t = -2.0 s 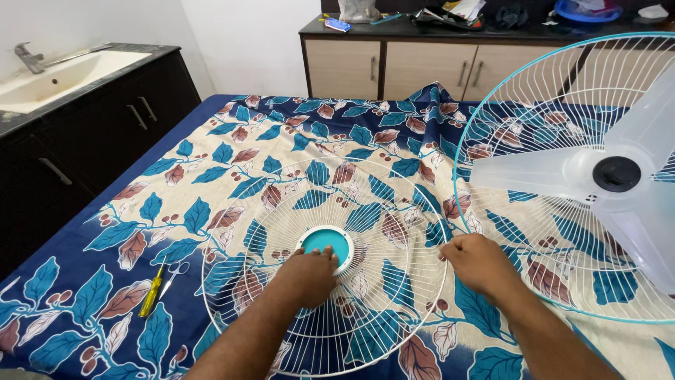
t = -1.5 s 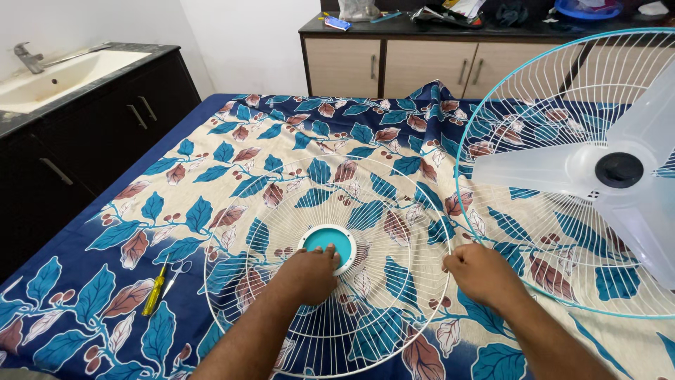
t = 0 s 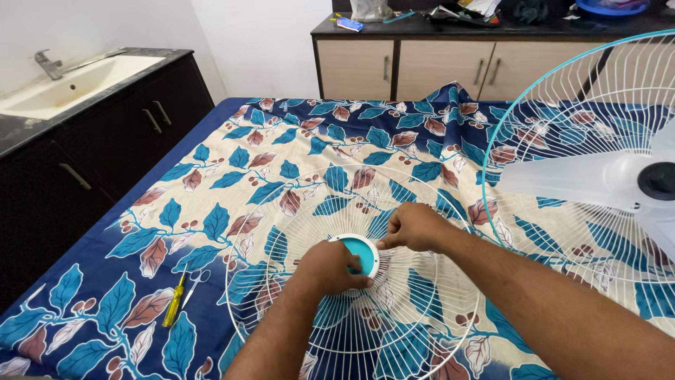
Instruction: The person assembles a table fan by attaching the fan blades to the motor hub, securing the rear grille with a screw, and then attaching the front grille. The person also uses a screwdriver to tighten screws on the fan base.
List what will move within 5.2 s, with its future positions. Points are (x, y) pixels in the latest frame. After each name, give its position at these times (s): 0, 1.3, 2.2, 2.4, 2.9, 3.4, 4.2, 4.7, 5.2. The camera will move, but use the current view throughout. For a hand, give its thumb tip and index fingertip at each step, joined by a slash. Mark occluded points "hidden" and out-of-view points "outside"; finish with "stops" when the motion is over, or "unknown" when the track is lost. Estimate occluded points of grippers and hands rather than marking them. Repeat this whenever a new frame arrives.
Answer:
left hand: (367, 287)/(354, 272) (358, 285)/(354, 280) (358, 286)/(355, 283) (359, 288)/(355, 283) (359, 287)/(357, 284) (358, 289)/(356, 286) (358, 290)/(355, 286) (322, 254)/(322, 241) (181, 296)/(173, 297)
right hand: (381, 250)/(397, 247) (380, 263)/(375, 259) (349, 232)/(346, 229) (347, 232)/(342, 230) (345, 236)/(341, 233) (344, 234)/(341, 232) (351, 242)/(348, 241) (350, 224)/(343, 217) (352, 257)/(347, 251)

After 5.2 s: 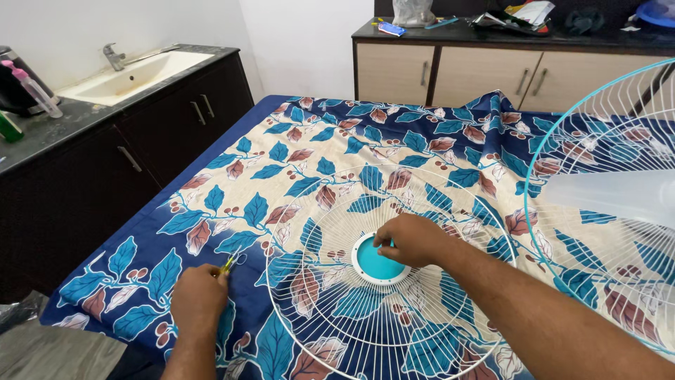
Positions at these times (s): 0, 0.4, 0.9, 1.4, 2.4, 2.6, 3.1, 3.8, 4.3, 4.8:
yellow screwdriver: (224, 269) (311, 236) (407, 243) (426, 202) (387, 186) (381, 195) (378, 201) (375, 203) (367, 213) (378, 210)
left hand: (223, 271)/(215, 272) (312, 228)/(288, 211) (385, 244)/(389, 249) (366, 243)/(368, 233) (366, 240)/(370, 236) (364, 238)/(371, 235) (370, 241)/(370, 233) stops
right hand: (384, 253)/(379, 247) (398, 253)/(385, 206) (406, 243)/(397, 230) (421, 201)/(431, 180) (381, 187)/(389, 162) (375, 198)/(380, 171) (372, 205)/(375, 180) (370, 206)/(368, 183) (364, 212)/(354, 194) (365, 213)/(368, 200)

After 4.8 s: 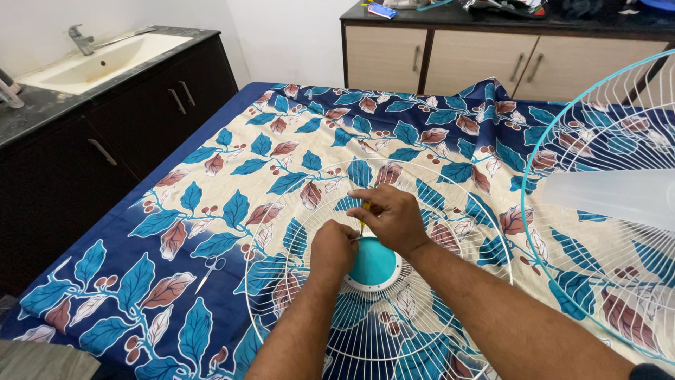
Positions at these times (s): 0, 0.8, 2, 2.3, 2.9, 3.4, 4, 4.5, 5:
yellow screwdriver: (364, 211) (361, 218) (364, 220) (365, 219) (366, 217) (366, 216) (313, 211) (206, 257) (198, 252)
left hand: (356, 243)/(356, 235) (359, 243)/(358, 235) (374, 212)/(367, 202) (372, 211)/(371, 196) (372, 213)/(364, 204) (365, 215)/(368, 197) (310, 209)/(307, 201) (215, 264)/(200, 254) (207, 271)/(200, 263)
right hand: (350, 215)/(353, 199) (357, 216)/(352, 197) (358, 220)/(366, 214) (363, 224)/(359, 222) (361, 221)/(371, 222) (363, 227)/(368, 222) (384, 234)/(382, 206) (495, 259)/(505, 245) (518, 296)/(512, 274)

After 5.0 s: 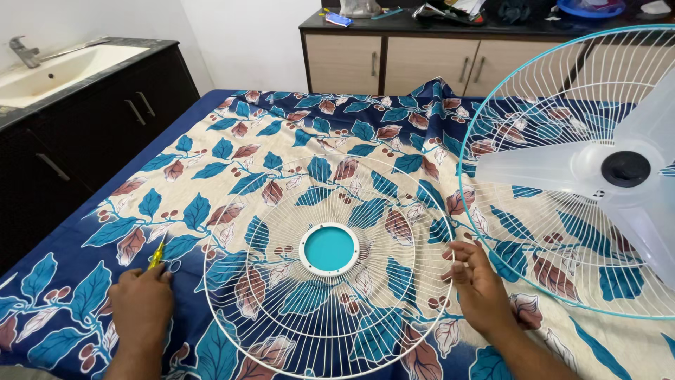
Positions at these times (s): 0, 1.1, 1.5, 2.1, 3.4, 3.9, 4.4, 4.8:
white wire front grille with teal centre cap: (329, 251) (327, 251) (328, 251) (243, 186) stops
teal table fan with blades and rear grille: (622, 170) (622, 170) (622, 170) (622, 170) (640, 184) (541, 160) (469, 173) (468, 169)
left hand: (168, 274)/(160, 267) (186, 265)/(191, 278) (224, 301)/(229, 287) (213, 241)/(206, 241) (467, 217)/(467, 198) (387, 213)/(381, 188) (345, 239)/(334, 215) (344, 243)/(337, 244)
right hand: (454, 261)/(451, 245) (452, 265)/(457, 240) (453, 270)/(445, 256) (434, 281)/(435, 275) outside (635, 215)/(634, 208) (552, 209)/(549, 204) (460, 243)/(467, 232)

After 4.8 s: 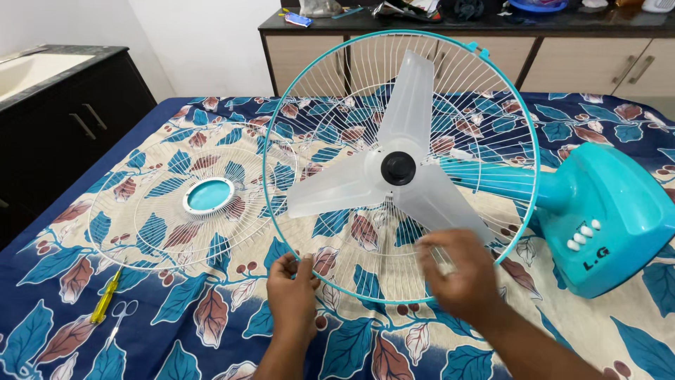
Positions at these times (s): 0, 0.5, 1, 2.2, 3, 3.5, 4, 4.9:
white wire front grille with teal centre cap: (207, 196) (207, 196) (207, 196) (77, 209) (192, 285) (398, 162) (398, 149) (397, 167)
teal table fan with blades and rear grille: (427, 174) (422, 177) (424, 181) (482, 177) stops
left hand: (308, 258)/(302, 259) (310, 272)/(303, 272) (307, 268)/(307, 273) (130, 360)/(112, 343) outside/(266, 353) (342, 302)/(288, 265) (341, 257)/(291, 241) (317, 254)/(290, 249)
right hand: (420, 253)/(426, 242) (336, 292)/(337, 288) (337, 293)/(340, 290) (324, 368)/(329, 339) outside (516, 288)/(537, 242) (488, 252)/(528, 229) (484, 273)/(540, 243)

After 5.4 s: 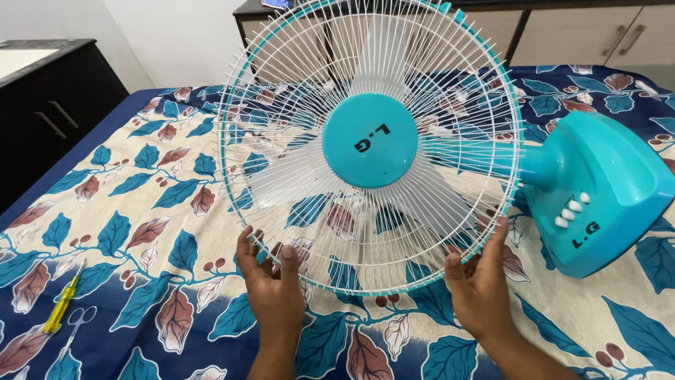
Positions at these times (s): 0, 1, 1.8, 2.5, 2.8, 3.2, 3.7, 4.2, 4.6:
white wire front grille with teal centre cap: (369, 141) (369, 149) (376, 162) (371, 166) (374, 161) (374, 161) (375, 165) (369, 163) (367, 162)
left hand: (288, 245)/(250, 229) (264, 250)/(276, 238) (194, 193)/(224, 184) (212, 189)/(237, 184) (220, 204)/(236, 191) (262, 246)/(264, 234) (277, 254)/(278, 240) (273, 251)/(257, 242) (208, 199)/(216, 195)
right hand: (448, 254)/(506, 221) (485, 230)/(463, 214) (533, 141)/(507, 147) (510, 133)/(488, 145) (517, 145)/(498, 152) (510, 204)/(471, 202) (505, 210)/(473, 207) (500, 213)/(467, 207) (505, 121)/(528, 118)

